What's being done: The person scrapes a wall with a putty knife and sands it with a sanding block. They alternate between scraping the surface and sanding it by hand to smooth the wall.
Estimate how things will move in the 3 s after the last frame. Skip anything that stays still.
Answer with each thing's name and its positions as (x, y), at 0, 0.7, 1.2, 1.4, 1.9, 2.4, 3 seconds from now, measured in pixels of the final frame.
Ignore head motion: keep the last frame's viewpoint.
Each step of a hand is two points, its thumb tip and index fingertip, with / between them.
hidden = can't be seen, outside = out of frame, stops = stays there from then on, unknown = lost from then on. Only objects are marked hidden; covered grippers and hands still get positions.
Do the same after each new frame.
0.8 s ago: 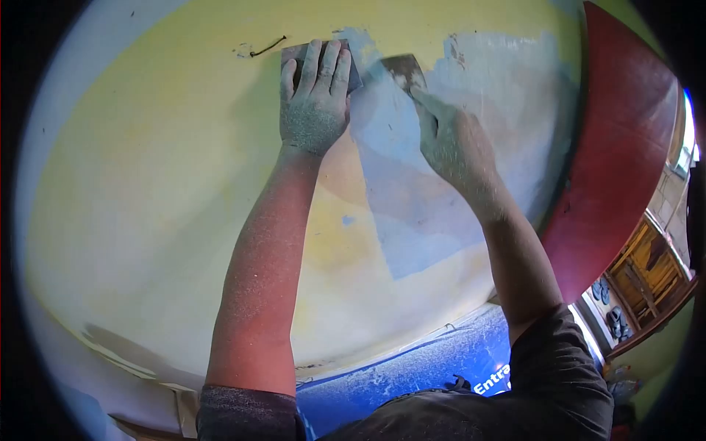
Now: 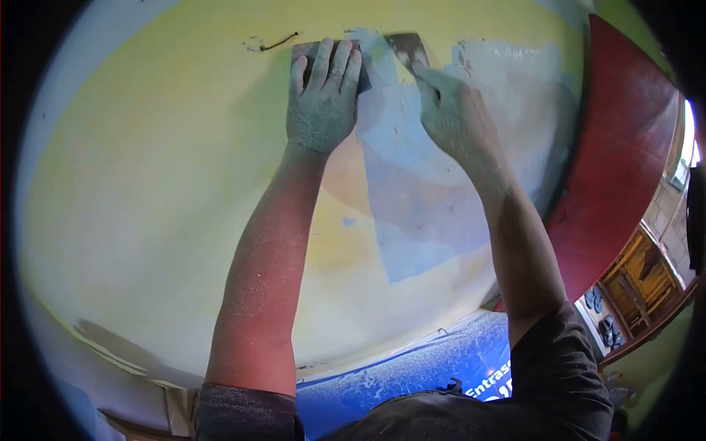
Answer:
metal putty knife: (415, 62) (408, 57) (408, 55) (426, 137) (436, 245) (447, 297) (476, 199)
right hand: (430, 87)/(419, 74) (422, 79)/(411, 66) (426, 83)/(418, 69) (434, 167)/(433, 138) (430, 267)/(436, 256) (450, 322)/(457, 308) (485, 233)/(484, 207)

